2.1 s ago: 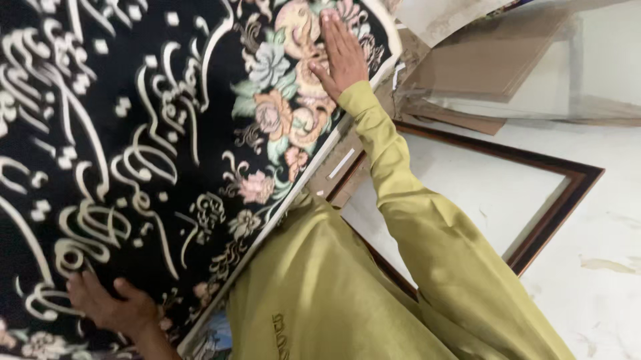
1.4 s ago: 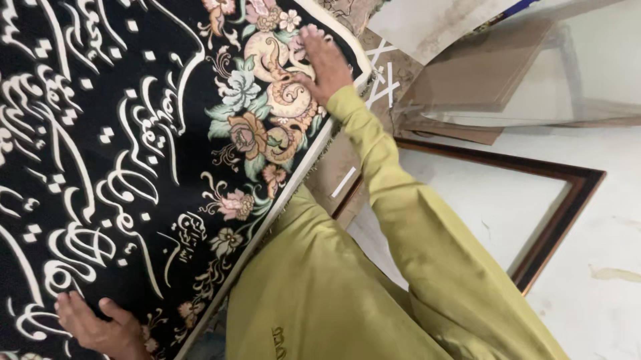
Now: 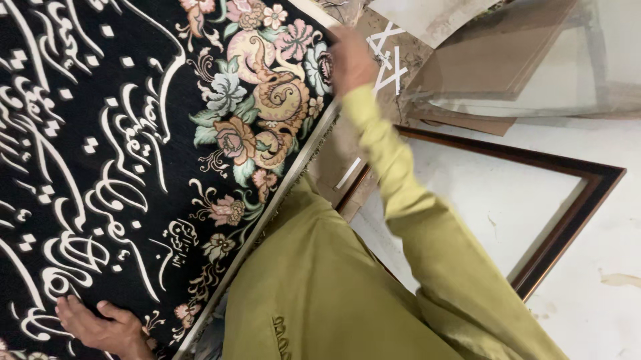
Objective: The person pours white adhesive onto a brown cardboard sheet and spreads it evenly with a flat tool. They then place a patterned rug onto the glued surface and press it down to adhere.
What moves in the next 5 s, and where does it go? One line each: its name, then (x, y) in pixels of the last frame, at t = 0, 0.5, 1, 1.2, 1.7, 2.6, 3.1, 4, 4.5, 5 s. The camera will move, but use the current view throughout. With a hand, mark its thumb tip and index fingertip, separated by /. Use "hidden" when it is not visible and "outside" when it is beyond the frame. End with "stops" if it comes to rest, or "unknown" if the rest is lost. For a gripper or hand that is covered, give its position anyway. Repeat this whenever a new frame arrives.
black floral rug with white calligraphy: (55, 130) (56, 134) (58, 136) (54, 135) (54, 137) (70, 148) (95, 184) (114, 185) (122, 156) (121, 144)
left hand: (98, 303)/(74, 298) (97, 305)/(72, 300) (98, 304)/(73, 299) (97, 302)/(72, 297) (97, 303)/(75, 296) (98, 294)/(72, 289) (163, 322)/(121, 341) (340, 113)/(289, 99) (367, 84)/(318, 64) (362, 92)/(331, 46)
right hand: (330, 45)/(328, 29) (259, 164)/(243, 133) (314, 74)/(315, 37) (324, 55)/(324, 20) (346, 24)/(350, 19) (335, 27)/(351, 18) (340, 18)/(354, 14) (346, 51)/(353, 49) (345, 58)/(342, 60) (337, 58)/(336, 54)

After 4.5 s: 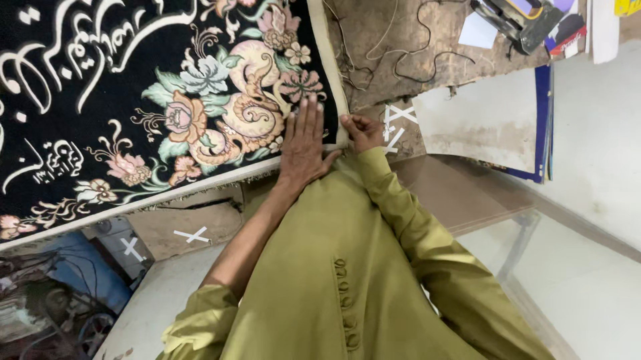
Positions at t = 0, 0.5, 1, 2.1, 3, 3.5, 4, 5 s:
black floral rug with white calligraphy: (70, 40) (75, 31) (84, 20) (70, 15) (66, 22) (73, 20) (24, 35) (3, 4)
left hand: (343, 151)/(318, 105) (334, 154)/(337, 103) (330, 151)/(307, 106) (342, 155)/(342, 106) (317, 132)/(292, 92) (339, 155)/(341, 100) (329, 142)/(314, 77) (310, 95)/(274, 44)
right hand: (344, 116)/(342, 115) (339, 111)/(341, 107) (337, 107)/(340, 104) (340, 104)/(347, 102) (337, 105)/(349, 106) (339, 103)/(347, 101) (345, 113)/(338, 97) (347, 119)/(342, 107)

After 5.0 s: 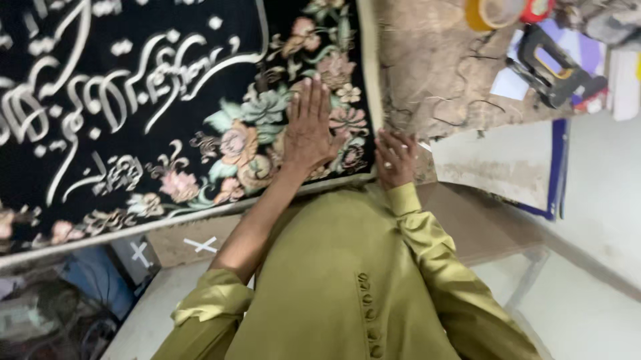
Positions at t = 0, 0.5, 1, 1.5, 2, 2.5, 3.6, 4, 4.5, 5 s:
black floral rug with white calligraphy: (95, 35) outside (85, 12) (94, 1) outside (101, 13) (83, 8) (88, 15) (84, 1) (85, 4)
left hand: (351, 130)/(323, 82) (300, 104)/(271, 72) (126, 96)/(58, 60) (273, 79)/(230, 36) (400, 81)/(386, 29) (1, 98)/outside outside outside outside outside
right hand: (379, 152)/(376, 141) (375, 152)/(375, 143) (285, 159)/(281, 135) (268, 171)/(263, 142) (260, 174)/(251, 146) (265, 154)/(263, 118) (256, 167)/(254, 129) (256, 177)/(257, 149) (260, 161)/(259, 133) outside

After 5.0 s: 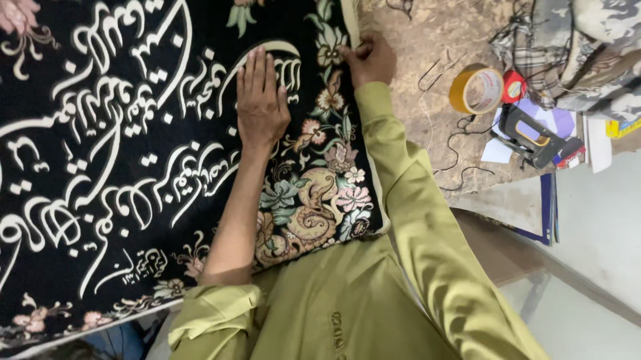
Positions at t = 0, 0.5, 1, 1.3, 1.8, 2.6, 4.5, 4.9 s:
left hand: (285, 73)/(270, 39) (284, 77)/(268, 43) (284, 77)/(268, 43) (286, 73)/(268, 38) (285, 83)/(263, 44) (388, 72)/(375, 20) outside (246, 152)/(220, 122)
right hand: (340, 39)/(363, 30) (349, 34)/(363, 37) (353, 31)/(367, 35) (349, 9)/(359, 15) (292, 148)/(298, 129) (271, 174)/(268, 138) (275, 189)/(269, 156) (266, 165)/(275, 119)

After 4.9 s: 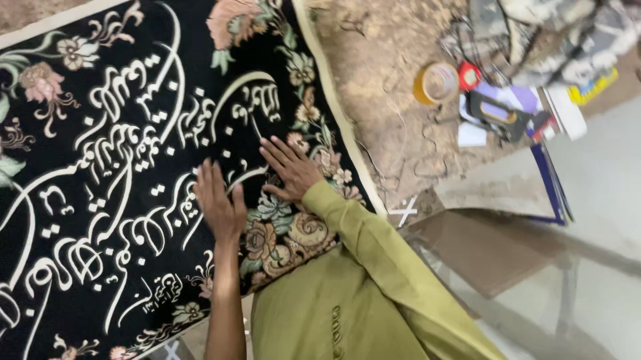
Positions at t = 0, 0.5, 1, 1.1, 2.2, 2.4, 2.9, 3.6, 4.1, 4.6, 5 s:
black floral rug with white calligraphy: (130, 168) (131, 163) (131, 167) (132, 166) (128, 164) (134, 168) (134, 157) (139, 152) (122, 147) (119, 157) (120, 150)
left hand: (242, 174)/(217, 151) (239, 187)/(212, 168) (240, 187)/(213, 167) (240, 186)/(213, 167) (242, 184)/(216, 164) (240, 178)/(216, 160) (274, 10)/outside (267, 2)/outside outside outside outside
right hand: (263, 185)/(265, 143) (348, 125)/(348, 117) (349, 129)/(349, 124) (353, 140)/(354, 134) (376, 197)/(384, 186) (373, 192)/(381, 185) (366, 211)/(378, 212) (321, 139)/(348, 121) (266, 29)/(293, 9) (270, 23)/(286, 8) (272, 17)/(278, 8)

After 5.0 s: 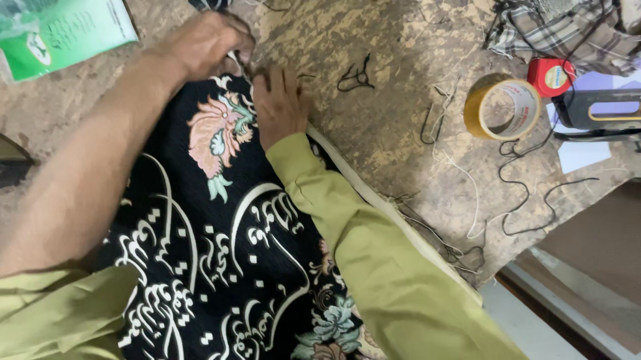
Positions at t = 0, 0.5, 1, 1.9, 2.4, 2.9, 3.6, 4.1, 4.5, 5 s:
black floral rug with white calligraphy: (155, 315) (156, 309) (160, 306) (167, 314) (162, 302) (166, 310) (171, 307) (175, 318) (173, 318) (177, 308)
left hand: (238, 71)/(247, 54) (237, 66)/(247, 52) (239, 66)/(253, 49) (259, 79)/(272, 68) (255, 78)/(264, 75) (271, 72)/(283, 69) (294, 119)/(306, 108) (304, 121)/(308, 109) (311, 129)/(319, 124) (329, 160)/(329, 151)
right hand: (261, 95)/(263, 82) (259, 90)/(270, 86) (279, 87)/(278, 87) (273, 113)/(292, 96) (286, 109)/(299, 112) (284, 106)/(298, 102) (317, 146)/(330, 146) (318, 143)/(330, 145) (347, 188)/(368, 179) (354, 179)/(366, 181)

